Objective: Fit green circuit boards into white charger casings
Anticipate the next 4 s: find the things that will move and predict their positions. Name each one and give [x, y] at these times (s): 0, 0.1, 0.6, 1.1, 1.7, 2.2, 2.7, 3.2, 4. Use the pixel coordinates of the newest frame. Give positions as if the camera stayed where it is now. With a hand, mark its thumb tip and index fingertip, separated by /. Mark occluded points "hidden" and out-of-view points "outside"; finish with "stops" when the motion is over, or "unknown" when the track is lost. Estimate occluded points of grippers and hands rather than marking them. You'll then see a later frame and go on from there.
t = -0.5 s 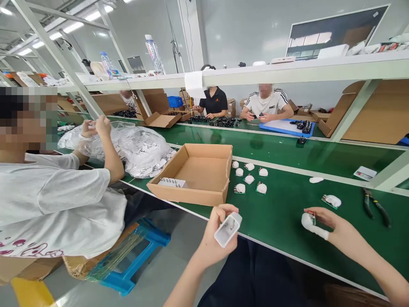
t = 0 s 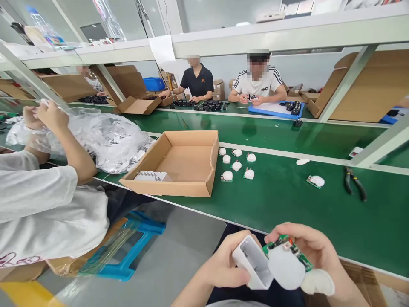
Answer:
white charger casing: [252, 263] [255, 270] [254, 270] [252, 271] [254, 271] [251, 268] [251, 265] [251, 264] [250, 244]
green circuit board with white pad: [287, 263] [279, 264] [271, 266] [267, 266] [266, 261] [261, 253] [261, 252] [261, 252] [252, 245]
left hand: [252, 288]/[251, 261] [257, 295]/[252, 261] [260, 293]/[253, 261] [256, 295]/[249, 262] [261, 304]/[261, 260] [253, 283]/[262, 256] [252, 278]/[260, 260] [253, 278]/[259, 263] [254, 258]/[253, 233]
right hand: [307, 296]/[281, 231] [297, 299]/[274, 232] [281, 297]/[262, 242] [278, 298]/[256, 245] [277, 293]/[259, 241] [268, 276]/[254, 229] [268, 275]/[255, 228] [267, 278]/[254, 230] [262, 235]/[246, 221]

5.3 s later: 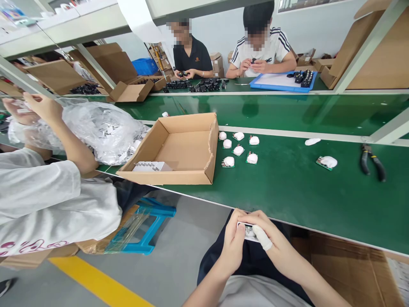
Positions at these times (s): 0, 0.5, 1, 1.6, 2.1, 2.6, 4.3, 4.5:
white charger casing: [251, 231] [246, 219] [247, 223] [246, 219] [288, 205] [316, 127] [374, 122] [374, 122]
left hand: [242, 220]/[249, 227] [239, 234]/[242, 216] [244, 247]/[244, 222] [246, 238]/[244, 217] [279, 224]/[275, 204] [291, 143]/[285, 139] [221, 189]/[230, 185] unknown
right hand: [254, 228]/[238, 220] [248, 234]/[244, 207] [250, 234]/[243, 209] [253, 230]/[253, 209] [274, 207]/[273, 206] [320, 145]/[311, 142] [249, 126]/[245, 123] [227, 120]/[229, 116]

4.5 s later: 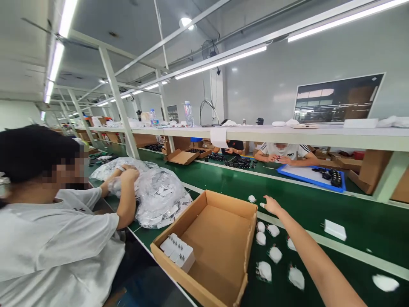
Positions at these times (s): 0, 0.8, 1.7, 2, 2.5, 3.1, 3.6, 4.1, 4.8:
white charger casing: hidden hidden [211, 239] outside outside outside outside outside outside
green circuit board with white pad: [252, 199] [294, 234] outside outside outside outside outside outside outside
right hand: [261, 203]/[262, 199] [304, 237]/[291, 223] outside/[341, 293] outside/[355, 304] outside outside outside outside outside

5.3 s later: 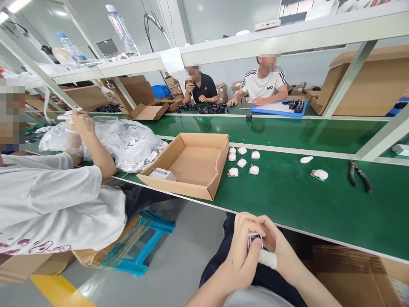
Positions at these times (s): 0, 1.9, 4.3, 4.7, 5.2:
white charger casing: [255, 243] [289, 162] [320, 121] stops
green circuit board with white pad: [256, 242] [264, 181] hidden hidden hidden
white charger casing: hidden hidden [188, 164] [240, 167] [254, 195]
green circuit board with white pad: [256, 154] [256, 154] [270, 161] [281, 174] [282, 169]
left hand: [257, 241]/[265, 241] [265, 181]/[268, 175] [191, 164]/[191, 161] [235, 174]/[234, 163] [259, 195]/[245, 182]
right hand: [251, 252]/[253, 234] [302, 154]/[304, 154] [278, 169]/[264, 162] [293, 178]/[275, 170] [285, 177]/[277, 169]

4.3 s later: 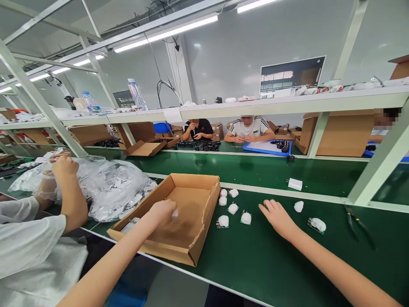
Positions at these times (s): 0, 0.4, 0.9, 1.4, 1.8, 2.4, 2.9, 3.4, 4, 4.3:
white charger casing: [174, 212] [227, 225] [247, 261] [263, 282] [264, 291] [264, 293] [266, 293] [264, 277] stops
green circuit board with white pad: [264, 207] [276, 224] [276, 219] [276, 271] [268, 262] [268, 264] [268, 263] [267, 249] stops
left hand: [178, 212]/[178, 209] [222, 233]/[220, 222] [252, 261]/[236, 239] [264, 306]/[265, 257] outside/[268, 258] outside/[269, 259] outside/[269, 258] [270, 302]/[263, 242] outside/[263, 243] [272, 306]/[263, 243]
right hand: [274, 216]/[259, 207] [291, 229]/[271, 218] [282, 229]/[272, 217] outside/[282, 269] outside/[271, 267] outside/[270, 274] outside/[274, 275] [280, 294]/[270, 257] [283, 299]/[270, 253] [282, 296]/[270, 253]

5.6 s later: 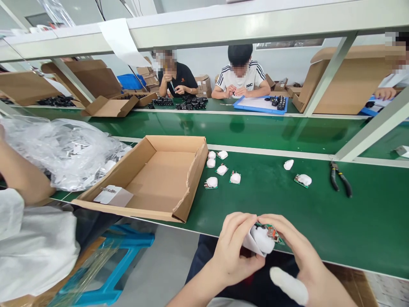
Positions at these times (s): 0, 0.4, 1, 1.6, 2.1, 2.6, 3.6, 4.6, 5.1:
white charger casing: [255, 240] [257, 239] [253, 242] [253, 241] [252, 237] [248, 231] [250, 234] [254, 237] [249, 219]
green circuit board with white pad: [266, 237] [264, 235] [256, 244] [255, 244] [250, 237] [248, 231] [249, 245] [254, 237] [249, 219]
left hand: [258, 248]/[259, 221] [261, 247]/[257, 222] [257, 256]/[253, 231] [252, 257]/[253, 241] [247, 236]/[255, 236] [231, 226]/[248, 224] [253, 238]/[249, 237] [248, 245]/[256, 228] [246, 231]/[247, 212]
right hand: [267, 263]/[260, 224] [267, 245]/[260, 209] [266, 256]/[251, 217] [262, 257]/[249, 221] [254, 240]/[249, 217] [266, 227]/[251, 213] [250, 238]/[241, 218] [252, 239]/[243, 230] [252, 223]/[246, 224]

